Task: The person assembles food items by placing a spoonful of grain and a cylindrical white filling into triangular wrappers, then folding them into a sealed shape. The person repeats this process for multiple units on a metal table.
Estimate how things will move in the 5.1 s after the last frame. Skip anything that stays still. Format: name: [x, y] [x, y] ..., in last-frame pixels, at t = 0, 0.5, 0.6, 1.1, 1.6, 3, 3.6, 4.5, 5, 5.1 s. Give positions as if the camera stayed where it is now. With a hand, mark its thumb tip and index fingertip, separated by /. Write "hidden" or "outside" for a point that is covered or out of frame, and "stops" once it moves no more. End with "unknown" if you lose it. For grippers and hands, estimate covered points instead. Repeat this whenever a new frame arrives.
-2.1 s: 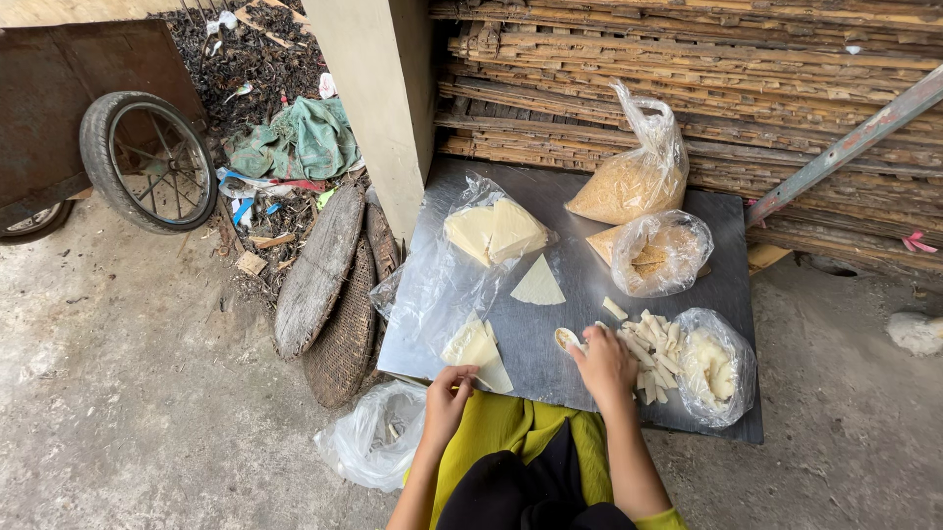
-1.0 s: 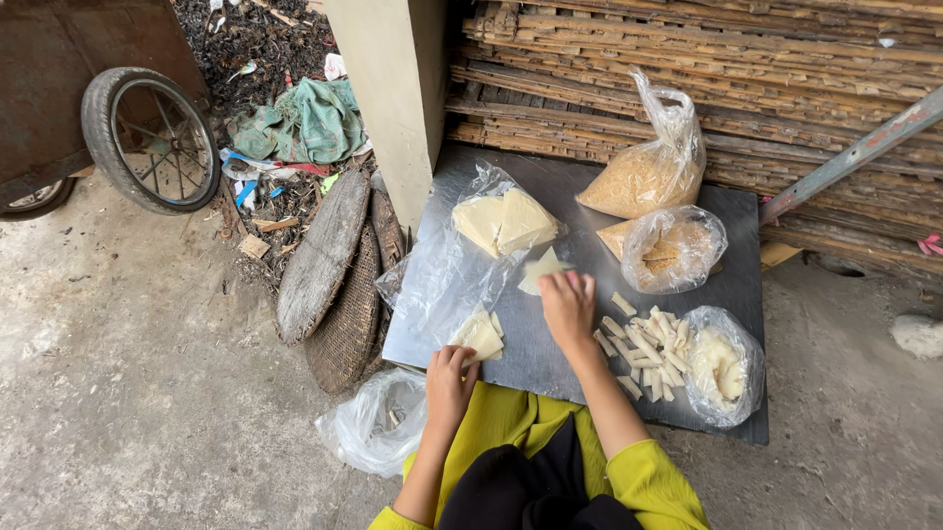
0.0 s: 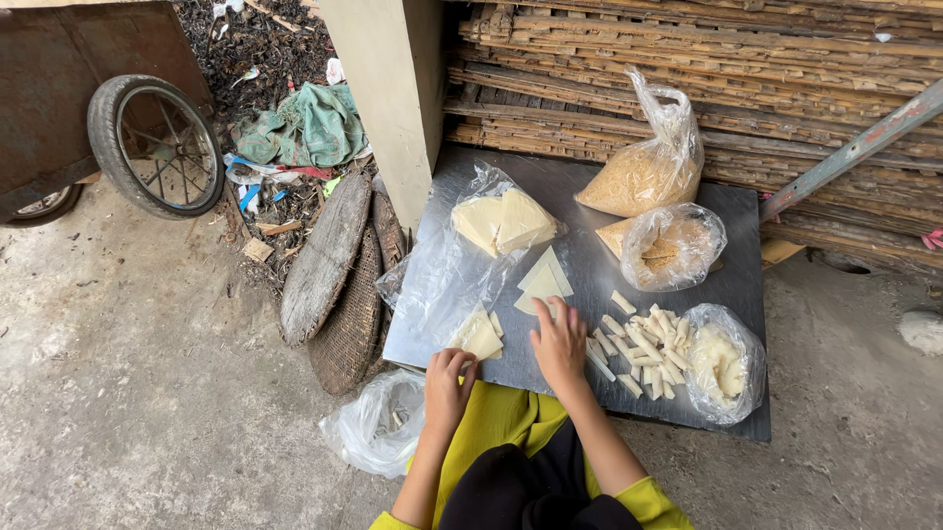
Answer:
white plastic spoon: [598, 362] [598, 362] [598, 362] hidden hidden [586, 348] [586, 340] [584, 329] [595, 317] [595, 315]
triangular wrapper: hidden [492, 362] [493, 363] [535, 340] [539, 322] [552, 330] [553, 330] [542, 321] stops
left hand: [475, 365]/[472, 359] [472, 363]/[472, 355] [475, 358]/[476, 354] [517, 345]/[516, 338] [523, 326]/[522, 320] [542, 304]/[540, 301] [545, 302]/[542, 300] [516, 349]/[517, 337] [480, 350]/[477, 344] [478, 343]/[473, 341]
right hand: [532, 330]/[535, 304] [501, 364]/[503, 350] [505, 360]/[502, 344] [541, 323]/[542, 300] [549, 306]/[558, 284] [584, 375]/[596, 366] [581, 369]/[593, 358] [578, 358]/[593, 343] [579, 341]/[587, 331] [578, 341]/[588, 327]

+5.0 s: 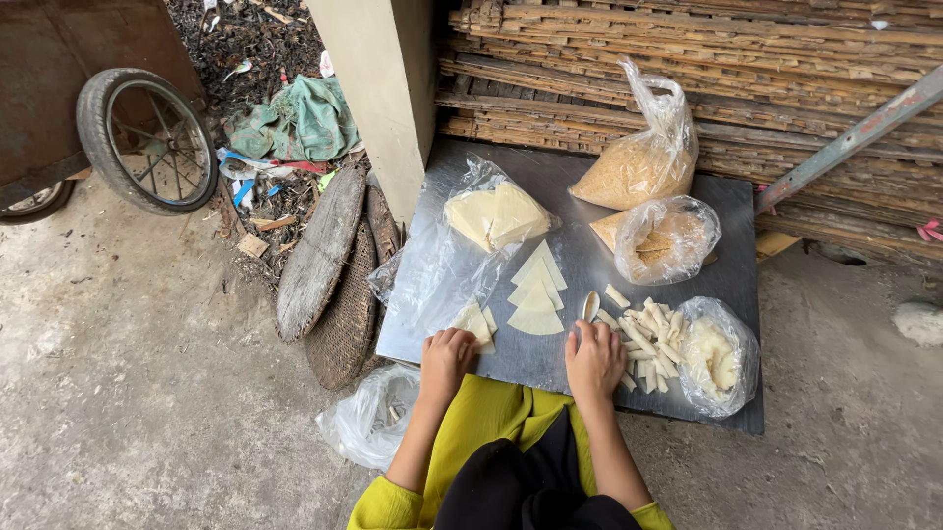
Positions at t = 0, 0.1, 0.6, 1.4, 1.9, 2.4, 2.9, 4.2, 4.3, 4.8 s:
small stack of triangular wrappers: [471, 325] [472, 325] [480, 325] [465, 333] [467, 331] [466, 329] [466, 329] [468, 337] [470, 341] [478, 352]
triangular wrapper: hidden hidden [486, 342] [524, 348] [531, 325] [531, 340] stops
left hand: [473, 345]/[470, 339] [471, 338]/[466, 336] [471, 341]/[470, 340] [447, 343]/[436, 332] [466, 353]/[455, 338] [512, 362]/[509, 342] [509, 345]/[504, 341] [474, 348]/[470, 336] [478, 355]/[471, 339] [484, 357]/[483, 356]
right hand: [572, 335]/[581, 325] [571, 335]/[581, 321] [481, 359]/[484, 356] [542, 346]/[535, 332] [543, 337]/[539, 335] [550, 355]/[552, 351] [549, 351]/[552, 350] [480, 365]/[482, 354] [481, 366]/[482, 358] [499, 360]/[493, 357]

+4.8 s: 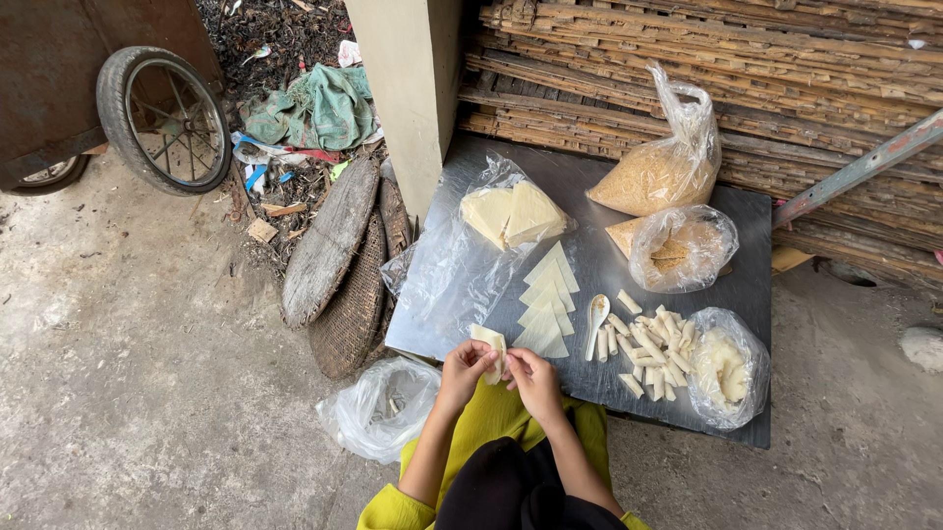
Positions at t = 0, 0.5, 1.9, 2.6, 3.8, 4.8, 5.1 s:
small stack of triangular wrappers: [488, 349] [491, 351] [497, 358] [503, 357] [475, 340] stops
triangular wrapper: hidden [513, 354] [511, 347] [539, 337] [548, 364] stops
left hand: [494, 354]/[492, 353] [484, 347]/[490, 341] [480, 344]/[479, 342] [485, 348]/[484, 335] [465, 343]/[455, 318] [466, 355]/[465, 339] [510, 362]/[512, 339]
right hand: [509, 358]/[502, 355] [515, 362]/[511, 362] [523, 370]/[533, 365] [543, 348]/[545, 339] [632, 373]/[634, 357] [731, 404]/[722, 387] [654, 377]/[638, 362]

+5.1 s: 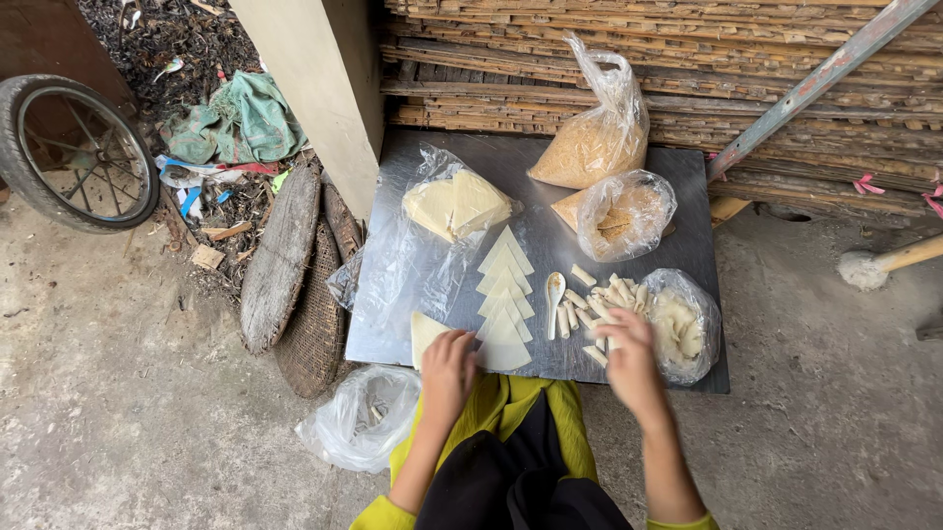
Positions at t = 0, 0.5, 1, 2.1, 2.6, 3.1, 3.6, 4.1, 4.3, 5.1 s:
left hand: [471, 356]/[469, 334] [510, 345]/[482, 307] [514, 347]/[482, 307] [514, 347]/[481, 306] [492, 315]/[485, 286] stops
right hand: [611, 347]/[594, 335] [524, 336]/[506, 305] [532, 342]/[495, 313] [533, 313]/[492, 290] [531, 304]/[490, 283] [548, 282]/[509, 253] [537, 278]/[506, 244] [538, 280]/[498, 251] [533, 263]/[505, 227] [531, 265]/[499, 234]

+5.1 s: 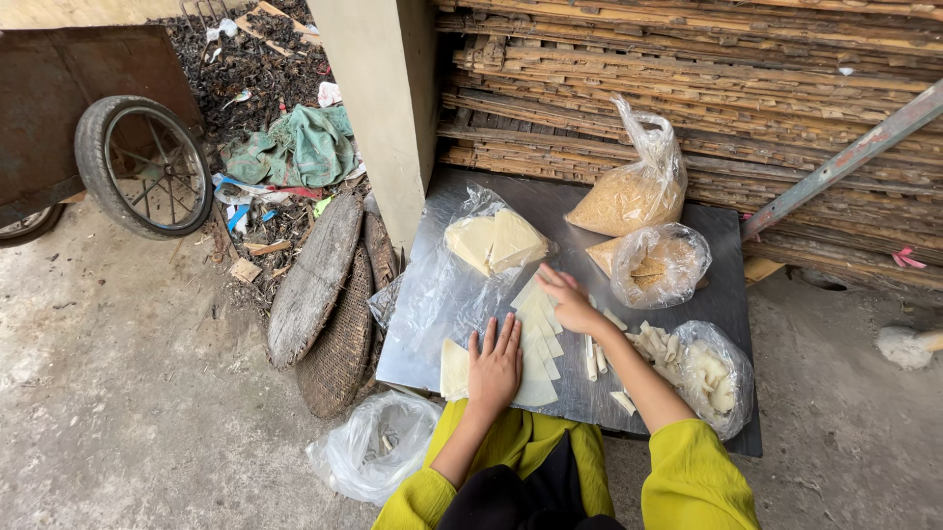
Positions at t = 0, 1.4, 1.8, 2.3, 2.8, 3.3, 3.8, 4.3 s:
white plastic spoon: hidden hidden [586, 313] [643, 298] [662, 272] [668, 282] [554, 378] [542, 389]
left hand: [519, 350]/[515, 321] [513, 385]/[518, 374] [509, 410]/[513, 400] [506, 413]/[510, 397] [502, 404]/[501, 383] [506, 404]/[505, 385] [510, 401]/[509, 386] [513, 401]/[513, 394]
right hand: [562, 306]/[533, 273] [581, 301]/[592, 276] [576, 336]/[589, 321] [658, 317]/[655, 306] [668, 278]/[670, 275] [698, 296]/[687, 286] [585, 387]/[573, 380] [571, 399]/[562, 388]

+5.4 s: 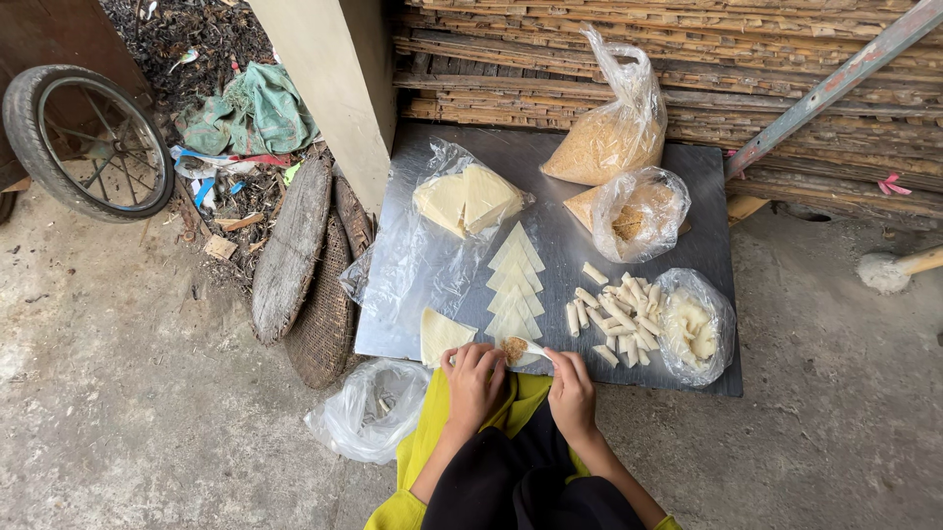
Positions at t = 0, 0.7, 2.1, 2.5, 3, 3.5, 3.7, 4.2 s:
white plastic spoon: [526, 347] [531, 345] [571, 337] stops
triangular wrapper: [516, 356] [515, 354] [519, 356] [517, 355] [514, 340] [511, 338] stops
left hand: [501, 362]/[501, 353] [503, 360]/[503, 351] [504, 367]/[506, 357] [507, 364]/[506, 356] [509, 337]/[505, 335] stops
right hand: [556, 363]/[549, 348] [560, 364]/[555, 351] [535, 358]/[542, 357] [516, 365]/[524, 341] [519, 338]/[522, 333] [515, 345]/[520, 336] [518, 337]/[519, 331] [516, 338]/[517, 329]

